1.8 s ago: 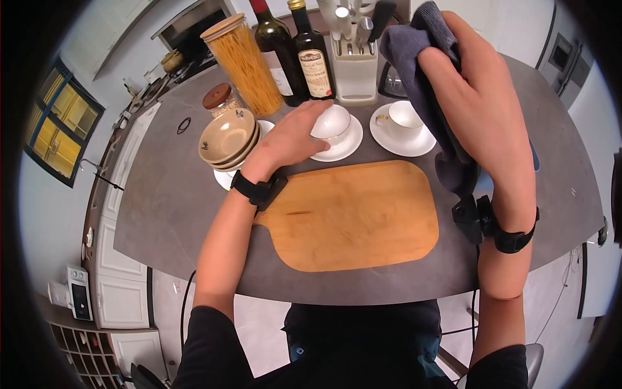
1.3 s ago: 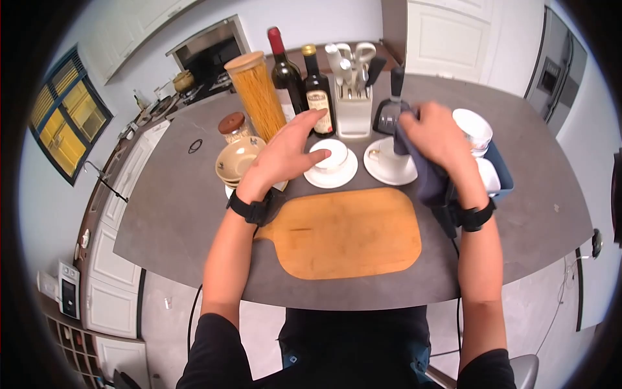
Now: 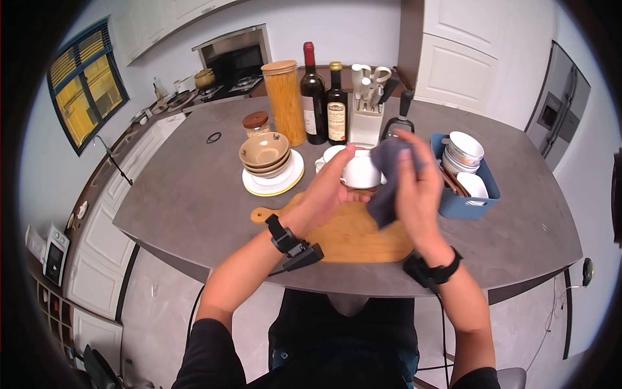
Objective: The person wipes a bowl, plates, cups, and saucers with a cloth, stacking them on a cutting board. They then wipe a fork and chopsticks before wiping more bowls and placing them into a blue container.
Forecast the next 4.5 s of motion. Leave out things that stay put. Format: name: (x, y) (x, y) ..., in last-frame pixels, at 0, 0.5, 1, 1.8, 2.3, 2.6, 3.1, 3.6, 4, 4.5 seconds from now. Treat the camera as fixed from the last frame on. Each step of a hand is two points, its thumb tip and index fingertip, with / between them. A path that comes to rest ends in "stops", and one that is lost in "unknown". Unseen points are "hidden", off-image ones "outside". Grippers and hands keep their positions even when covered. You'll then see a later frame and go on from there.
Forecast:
gray-blue cloth: (388, 177) (390, 219) (388, 226) (401, 212) (381, 243) (394, 217) (405, 216) (414, 233) hidden hidden
white cup with gold handle: (362, 170) (369, 202) (371, 204) (367, 217) (361, 215) (364, 223) (380, 220) (370, 204) (369, 211) (363, 215)
white saucer: (393, 169) (393, 169) (393, 169) (393, 169) (393, 169) (393, 169) (393, 169) (393, 169) (386, 171) (383, 161)
left hand: (359, 152)/(377, 159) (367, 204)/(369, 180) (361, 208)/(364, 190) (343, 211)/(354, 225) (351, 219)/(351, 224) (350, 223)/(348, 229) (354, 210)/(356, 222) (339, 189)/(342, 201) (343, 204)/(345, 210) (332, 204)/(330, 194)
right hand: (400, 153)/(400, 135) (388, 154)/(364, 163) (404, 168)/(389, 167) (405, 185)/(415, 176) (373, 248)/(368, 224) (389, 220)/(392, 198) (397, 191)/(374, 202) (402, 207)/(406, 217) (388, 173)/(391, 168) (391, 172)/(393, 170)

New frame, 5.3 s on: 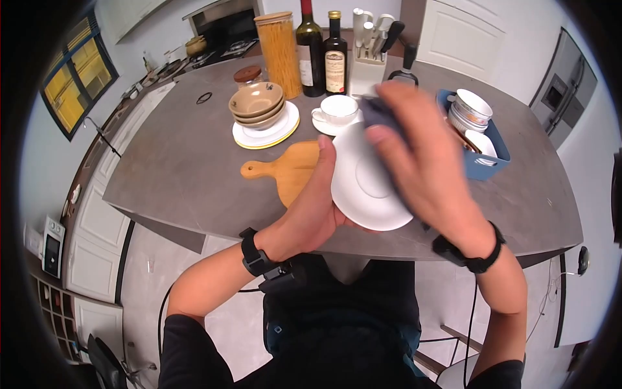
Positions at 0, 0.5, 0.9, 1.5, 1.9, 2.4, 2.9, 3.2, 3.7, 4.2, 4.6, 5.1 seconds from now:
gray-blue cloth: (381, 122) (339, 158) (353, 184) (402, 174) (444, 185) (464, 254) (448, 252) (442, 209) (416, 147) (419, 151) (420, 178) (418, 192)
white cup with gold handle: (370, 156) (370, 156) (370, 156) (370, 156) (370, 156) (370, 156) (370, 156) (370, 156) (360, 158) (359, 156) (359, 131) (405, 107)
white saucer: (372, 178) (375, 195) (369, 169) (407, 224) (395, 212) (410, 218) (349, 142) (390, 142) (398, 118) (395, 122) stops
left hand: (325, 135)/(373, 141) (314, 142)/(360, 139) (300, 139)/(363, 136) (397, 202)/(405, 194) (386, 204)/(380, 184) (406, 216)/(394, 174) (320, 113)/(321, 103) (357, 114)/(360, 103) (344, 154)/(340, 149) (341, 158)/(333, 162) (336, 131)/(336, 137) (389, 110)/(388, 116)
right hand: (372, 138)/(384, 101) (357, 174)/(339, 125) (366, 210)/(359, 161) (394, 156)/(385, 121) (422, 173)/(407, 150) (409, 235)/(391, 182) (427, 194)/(416, 229) (433, 143)/(419, 161) (412, 125)/(397, 129) (409, 123)/(400, 135) (416, 137)/(403, 143) (405, 148)/(391, 159)

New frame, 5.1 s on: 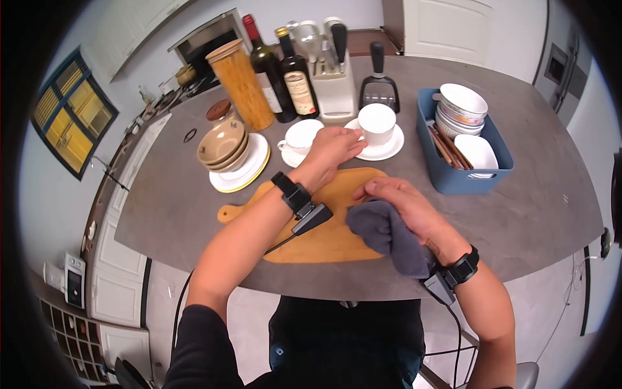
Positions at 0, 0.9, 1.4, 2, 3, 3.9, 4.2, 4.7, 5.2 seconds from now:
gray-blue cloth: (389, 233) (385, 238) (384, 239) (391, 205) (344, 208) (330, 197) (345, 205) stops
left hand: (360, 131)/(361, 137) (357, 137)/(348, 142) (356, 137)/(347, 138) (338, 92)/(322, 93) (137, 63)/(149, 67) (105, 84)/(120, 76) (98, 94)/(115, 83) (125, 75)/(144, 71) (130, 69)/(150, 62)
right hand: (369, 185)/(356, 197) (369, 188)/(355, 202) (368, 188)/(353, 202) (397, 160)/(386, 158) (313, 170)/(315, 162) (316, 205)/(343, 159) (376, 168)/(380, 160) (382, 168)/(382, 160) (447, 123)/(451, 118)

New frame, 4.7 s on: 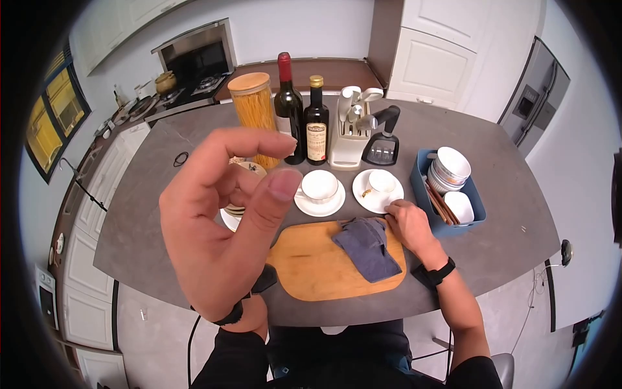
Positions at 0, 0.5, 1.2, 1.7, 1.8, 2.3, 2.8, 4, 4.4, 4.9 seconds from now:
metal fork: hidden hidden hidden hidden (441, 159) (409, 172) (410, 180) (405, 178) (403, 161) (375, 184)
bundle of wooden chopsticks: (440, 205) (440, 205) (444, 204) (448, 184) (446, 188) (428, 204) (441, 212) (460, 194) (450, 195) (441, 202)
left hand: (291, 170)/(274, 149) (309, 170)/(294, 147) (282, 168)/(274, 148) (361, 169)/(356, 159) (384, 174)/(379, 173) (418, 191)/(427, 197) (412, 185)/(421, 192) (410, 175)/(419, 183) (402, 169)/(413, 178) (370, 193)/(390, 195)
right hand: (389, 218)/(389, 211) (444, 188)/(446, 183) (434, 200)/(440, 196) (444, 189)/(444, 197) (442, 187)/(434, 191) (417, 224)/(406, 230) (424, 215)/(401, 216) (444, 203)/(433, 207) (456, 203)/(455, 198) (437, 205)/(444, 203)

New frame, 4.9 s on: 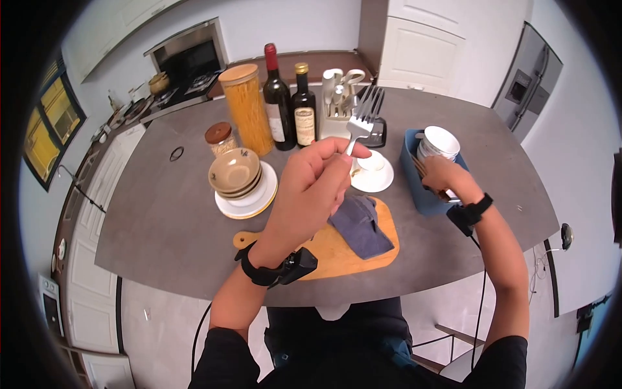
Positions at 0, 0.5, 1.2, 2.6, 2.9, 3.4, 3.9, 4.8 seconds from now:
gray-blue cloth: (362, 227) (351, 222) (375, 197) (375, 227) (367, 241) (351, 268) (352, 236) (315, 233)
metal fork: (351, 148) (313, 229) (348, 242) (367, 217) (354, 232) (282, 227) (320, 233) (375, 220)
left hand: (346, 156)/(367, 159) (310, 240)/(323, 228) (343, 250)/(348, 254) (355, 255)/(357, 259) (330, 219)/(325, 208) (234, 188)/(245, 178) (275, 201)/(288, 196) (326, 263)/(320, 245)
right hand: (427, 182)/(434, 179) (355, 229)/(347, 200) (377, 186)/(377, 179) (367, 225)/(353, 221) (356, 242)/(353, 232) (352, 282)/(352, 267) (363, 236)/(365, 205) (388, 243)/(383, 221)

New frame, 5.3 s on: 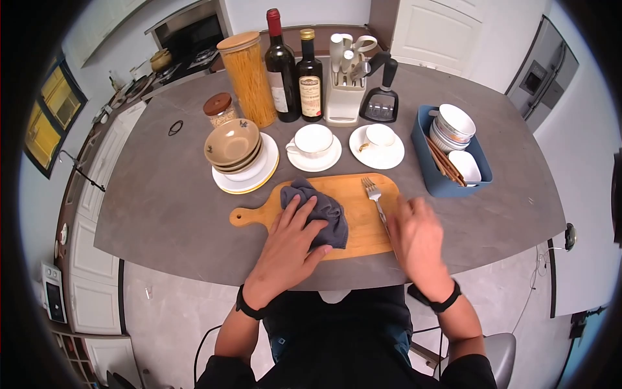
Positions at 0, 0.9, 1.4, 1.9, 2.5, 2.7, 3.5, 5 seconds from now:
gray-blue cloth: (317, 211) (287, 216) (287, 216) (287, 216) (287, 216) (287, 216) (287, 216) (330, 238)
bundle of wooden chopsticks: (444, 161) (443, 140) (321, 215) (317, 214) (315, 215) (320, 215) (252, 208) (343, 189)
left hand: (326, 248)/(323, 225) (328, 248)/(325, 208) (329, 214)/(348, 209) (325, 214)/(344, 211) (327, 214)/(345, 211) (321, 213)/(337, 212) (264, 246)/(287, 246) (337, 261)/(350, 270)
right hand: (400, 217)/(405, 196) (452, 157)/(451, 146) (348, 269)/(334, 270) (356, 271)/(336, 280) (394, 243)/(353, 235) (393, 241)/(357, 228) (300, 219)/(306, 190) (388, 193)/(354, 188)

